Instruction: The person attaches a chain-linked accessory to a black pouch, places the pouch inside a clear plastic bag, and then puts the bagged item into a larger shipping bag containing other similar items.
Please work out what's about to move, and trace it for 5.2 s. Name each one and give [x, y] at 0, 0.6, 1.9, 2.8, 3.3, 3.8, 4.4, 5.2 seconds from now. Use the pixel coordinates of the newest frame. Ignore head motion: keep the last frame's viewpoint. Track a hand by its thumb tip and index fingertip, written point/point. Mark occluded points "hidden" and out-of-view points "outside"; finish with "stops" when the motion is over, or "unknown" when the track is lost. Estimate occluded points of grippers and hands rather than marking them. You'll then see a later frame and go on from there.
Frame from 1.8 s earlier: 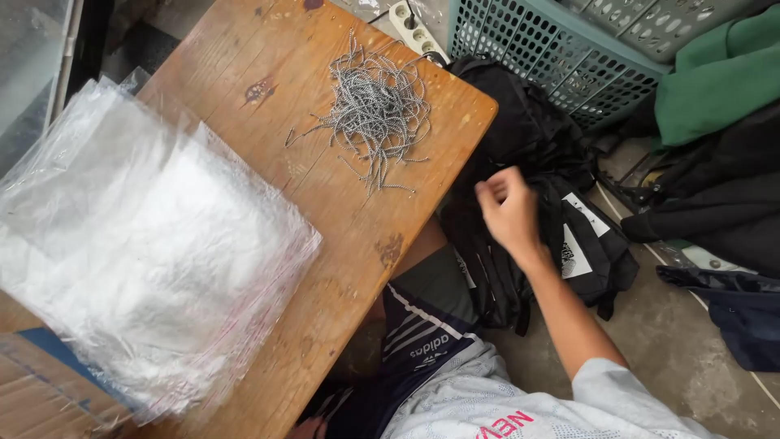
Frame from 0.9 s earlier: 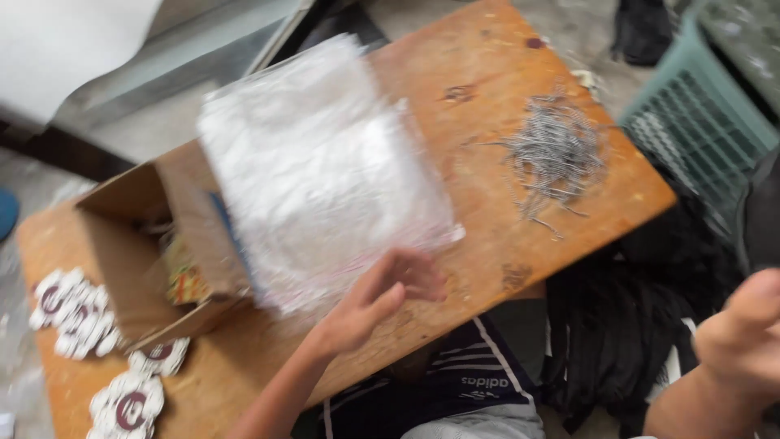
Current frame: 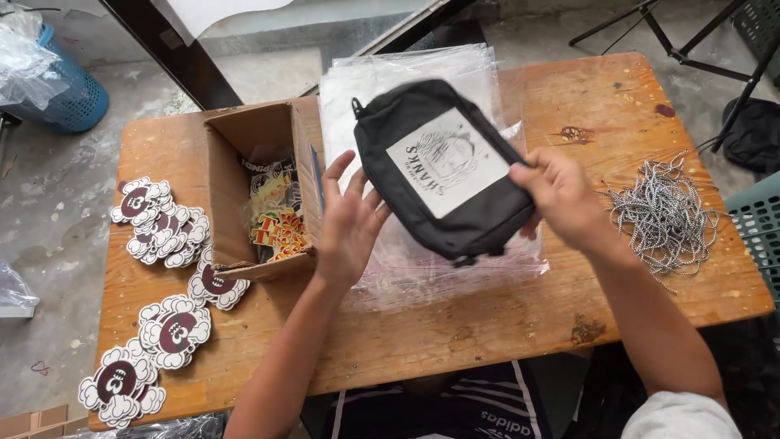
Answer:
black pouch with white printed patch: [445, 168] [424, 205] stops
silver ball chain: hidden [591, 180] [595, 88] hidden hidden hidden [457, 192] [443, 216]
maroon and white cartoon tag: hidden hidden hidden [167, 335] [250, 321] [388, 298] [417, 218] [421, 238]
left hand: [345, 202]/[350, 154] [432, 218]/[431, 189] [429, 251]/[432, 246] outside outside [370, 307]/[372, 274] [422, 223]/[431, 224] [427, 237]/[437, 228]
right hand: [511, 168]/[514, 182] [596, 172]/[599, 176] [605, 87]/[608, 104] [204, 328]/[193, 329] [169, 342]/[178, 347] [416, 291]/[406, 299] [470, 202]/[457, 190] [454, 222]/[453, 223]

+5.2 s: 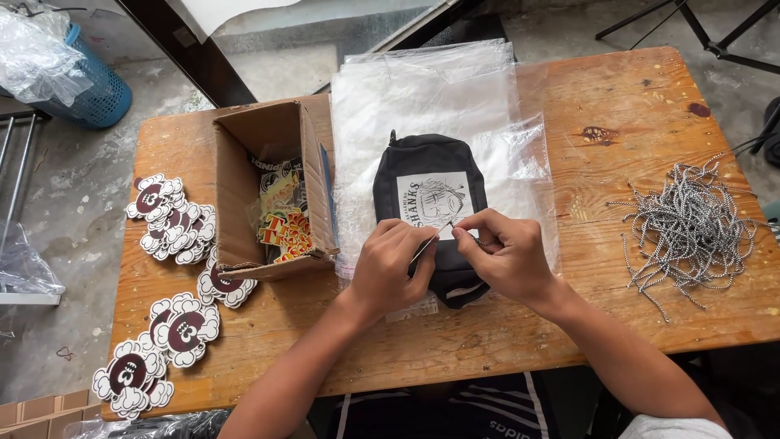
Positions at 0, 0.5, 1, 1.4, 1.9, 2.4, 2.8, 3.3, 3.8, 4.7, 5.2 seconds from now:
silver ball chain: [448, 224] [446, 228] [452, 226] [457, 231] [459, 224] [477, 216] [554, 198] hidden hidden [441, 268] [444, 251]
maroon and white cartoon tag: [425, 246] [426, 248] [435, 239] [443, 241] [442, 236] [447, 241] [573, 175] [482, 263] [478, 272] [464, 272] [462, 267]
left hand: [432, 245]/[442, 237] [433, 246]/[440, 239] [430, 246]/[434, 235] [431, 251]/[442, 237] [428, 249]/[437, 235] [435, 254]/[441, 241] [418, 310]/[449, 285] [442, 281]/[443, 249] [444, 279]/[437, 298] [423, 228]/[430, 245] [431, 245]/[437, 233]
right hand: [460, 231]/[459, 232] [456, 229]/[454, 229] [454, 232]/[452, 207] [466, 225]/[452, 227] [458, 235]/[442, 222] [492, 196]/[483, 196] [563, 192]/[555, 190] [468, 267]/[461, 244] [454, 278]/[457, 257] [463, 262]/[457, 244] [462, 240]/[453, 228]

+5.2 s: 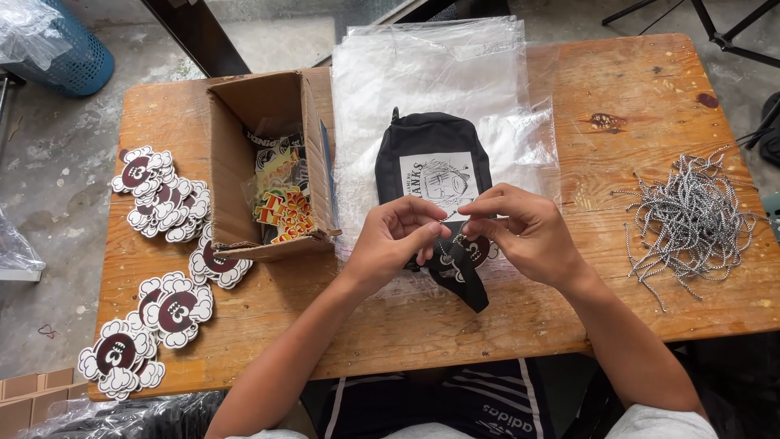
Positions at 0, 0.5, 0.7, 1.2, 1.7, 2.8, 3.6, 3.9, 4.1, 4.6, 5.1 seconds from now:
silver ball chain: [452, 234] [470, 205] [479, 216] [445, 222] [446, 223] [450, 237] [452, 237] [453, 236] [449, 233] [446, 226] [444, 227]
maroon and white cartoon tag: [470, 251] [482, 245] [480, 245] [470, 255] [467, 269] stops
left hand: [439, 227]/[445, 215] [443, 227]/[445, 225] [441, 226]/[443, 224] [439, 220]/[440, 218] [441, 223]/[441, 223] [444, 237]/[451, 238] [450, 233]/[453, 232] [451, 235]/[457, 228] [447, 233]/[452, 228] stops
right hand: [471, 223]/[462, 211] [493, 193]/[491, 186] [495, 185]/[491, 170] [444, 220]/[439, 210] [444, 231]/[445, 218] [456, 228]/[454, 233] [455, 241]/[456, 247] [456, 230]/[453, 238] [457, 224]/[454, 218] [451, 228]/[449, 224] [452, 224]/[450, 226]

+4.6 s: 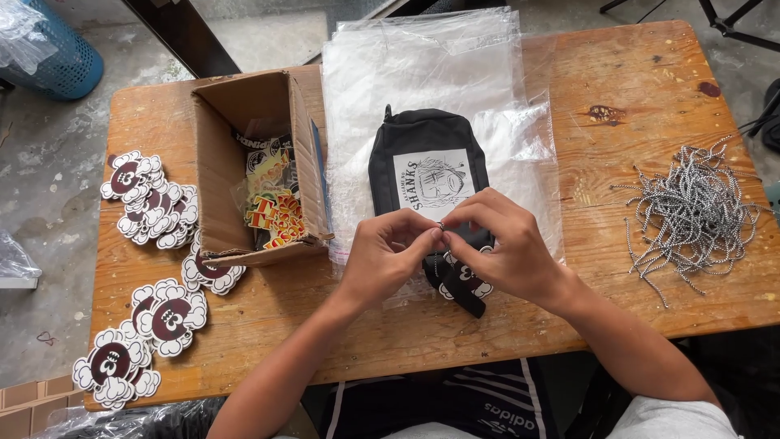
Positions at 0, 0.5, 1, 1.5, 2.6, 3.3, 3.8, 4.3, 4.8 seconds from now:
black pouch with white printed patch: [429, 184] [429, 184] [429, 184] [429, 184] [429, 184] [428, 196] [432, 206] [482, 220] [577, 293]
silver ball chain: [441, 228] [439, 229] [435, 232] [440, 231] [447, 232] [443, 258] [436, 251] [501, 279] [599, 337]
maroon and white cartoon tag: [466, 274] [466, 276] [465, 282] [467, 279] [466, 268] [486, 259] [441, 208] [500, 221] [588, 296]
left hand: [441, 231]/[446, 227] [439, 231]/[443, 229] [436, 238]/[438, 239] [435, 234]/[441, 235] [431, 232]/[434, 239] [426, 230]/[425, 224] [416, 219]/[373, 181] [475, 230]/[448, 208] [420, 250]/[426, 231]
right hand: [447, 230]/[444, 227] [447, 227]/[445, 229] [445, 234]/[445, 242] [447, 231]/[444, 230] [461, 222]/[461, 233] [476, 247]/[475, 236] [467, 226]/[502, 231] [587, 247]/[577, 215] [624, 324]/[619, 299]

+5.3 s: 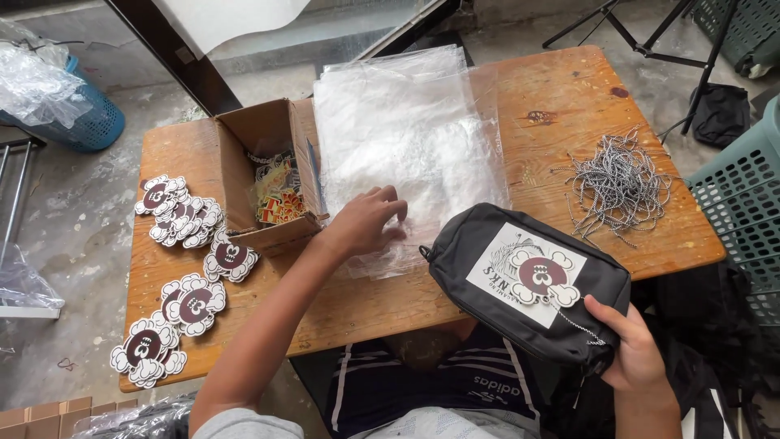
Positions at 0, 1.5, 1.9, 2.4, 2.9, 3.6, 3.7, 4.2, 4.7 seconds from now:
black pouch with white printed patch: [530, 283] [449, 177] [434, 148] [440, 141] [444, 154] stops
silver ball chain: [583, 329] [449, 223] hidden hidden hidden hidden hidden hidden hidden
maroon and white cartoon tag: [542, 276] [446, 179] [438, 152] [448, 141] [445, 152] [443, 157] stops
clear plastic bag: [414, 177] [428, 172] [433, 169] [424, 164] [420, 174] [420, 177] stops
left hand: [406, 240]/[400, 223] [432, 212]/[440, 209] [443, 218]/[453, 221] [419, 210]/[421, 208] [396, 235]/[374, 225] [366, 254]/[365, 243] [368, 253]/[364, 241] [357, 270]/[357, 257] [426, 238]/[421, 196]
right hand: [591, 297]/[569, 274] [468, 203]/[462, 191] [451, 171]/[445, 161] [464, 152]/[440, 146] [466, 188]/[472, 200] [429, 233]/[467, 189] [435, 242]/[476, 195] [474, 274]/[474, 257] [442, 218]/[441, 172]

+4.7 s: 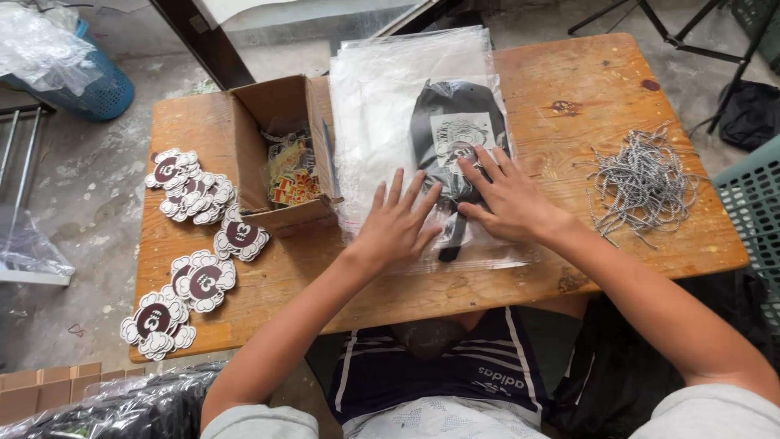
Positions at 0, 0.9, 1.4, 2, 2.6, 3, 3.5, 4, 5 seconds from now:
small white square sticker: hidden hidden hidden hidden [246, 98] [462, 153] [513, 250] [472, 139] hidden
left hand: [440, 229]/[437, 186] [320, 232]/[309, 207] [313, 245]/[306, 218] [319, 245]/[306, 223] [328, 241]/[307, 211] [421, 256]/[423, 230] [425, 221]/[434, 210] [451, 198]/[461, 193] [393, 248]/[412, 221]
right hand: [457, 210]/[459, 161] [266, 134]/[268, 133] [276, 143]/[284, 144] [258, 136]/[250, 128] [256, 101]/[261, 96] [466, 169]/[466, 150] [511, 266]/[513, 255] [459, 175]/[469, 147] [455, 204]/[481, 172]

